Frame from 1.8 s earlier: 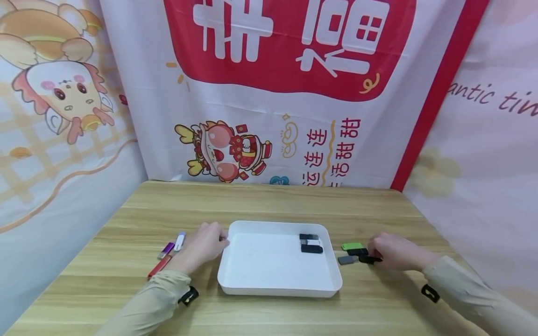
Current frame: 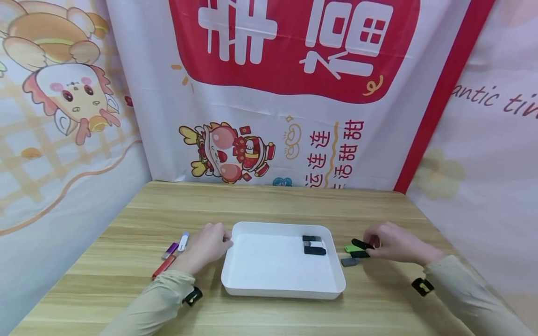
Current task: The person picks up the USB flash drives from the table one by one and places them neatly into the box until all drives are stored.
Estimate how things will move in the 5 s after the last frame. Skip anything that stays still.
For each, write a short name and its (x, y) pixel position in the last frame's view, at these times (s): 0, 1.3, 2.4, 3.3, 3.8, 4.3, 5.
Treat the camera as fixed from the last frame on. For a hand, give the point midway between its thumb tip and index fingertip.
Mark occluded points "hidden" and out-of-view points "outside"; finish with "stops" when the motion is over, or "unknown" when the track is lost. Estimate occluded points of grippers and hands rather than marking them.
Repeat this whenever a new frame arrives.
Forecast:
black USB flash drive: (362, 245) (319, 240) (317, 251) (314, 256) stops
right hand: (363, 248) (316, 244) (316, 253) (317, 256) (316, 254) (332, 248) (354, 248)

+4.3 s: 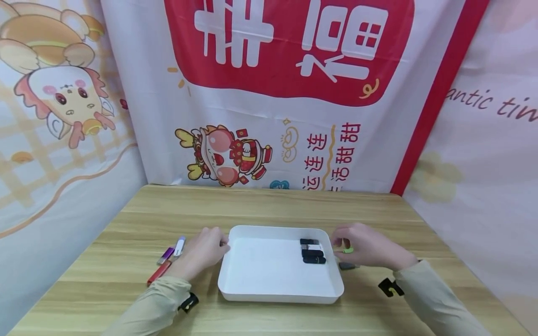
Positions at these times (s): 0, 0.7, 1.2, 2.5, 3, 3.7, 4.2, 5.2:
right hand: (330, 251) (352, 250) (351, 255) (348, 264) (349, 265) (347, 269) (348, 271) (355, 266)

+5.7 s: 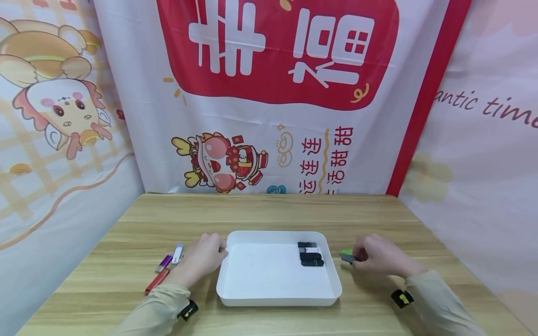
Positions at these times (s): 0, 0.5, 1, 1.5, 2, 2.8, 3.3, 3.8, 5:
gray USB flash drive: (349, 259) (344, 249) (332, 241) (318, 246) (312, 257) (310, 268) stops
right hand: (350, 261) (343, 252) (331, 245) (318, 250) (312, 259) (312, 267) (314, 267) (313, 266) (323, 244)

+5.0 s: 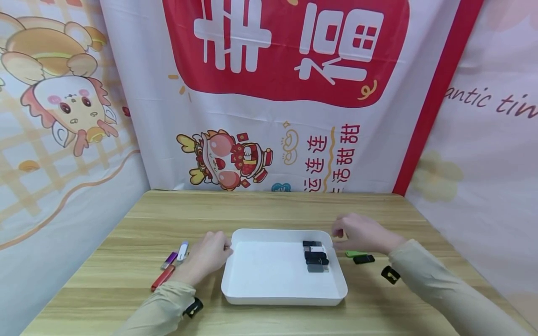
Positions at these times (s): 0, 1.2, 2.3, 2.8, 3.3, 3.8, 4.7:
right hand: (329, 244) (364, 256) (364, 260) (365, 261) (367, 262) (366, 264) (361, 254)

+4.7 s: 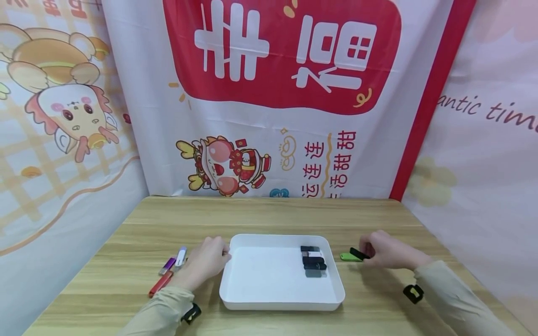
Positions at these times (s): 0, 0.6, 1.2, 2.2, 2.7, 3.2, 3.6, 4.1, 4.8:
black USB flash drive: (359, 254) (350, 249) (341, 250) (320, 271) (318, 278) stops
right hand: (358, 258) (350, 254) (341, 256) (320, 275) (322, 278) (319, 279) (320, 279) (318, 278) (318, 256)

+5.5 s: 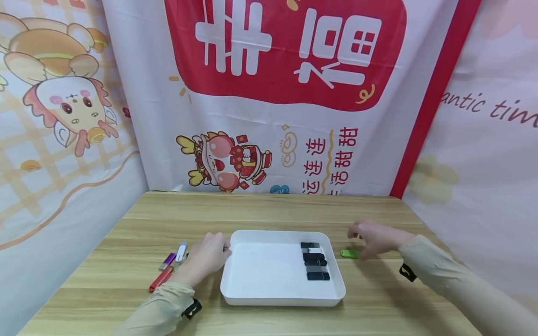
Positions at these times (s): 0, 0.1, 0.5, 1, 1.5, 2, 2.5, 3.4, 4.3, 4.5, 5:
green USB flash drive: (351, 253) (351, 253) (350, 254) (349, 254) (350, 254) (349, 253) (347, 251) (342, 231) (315, 254) (317, 259) (318, 262)
right hand: (348, 248) (350, 251) (347, 254) (349, 254) (351, 254) (350, 253) (346, 251) (343, 239) (316, 273) (316, 279) (320, 282)

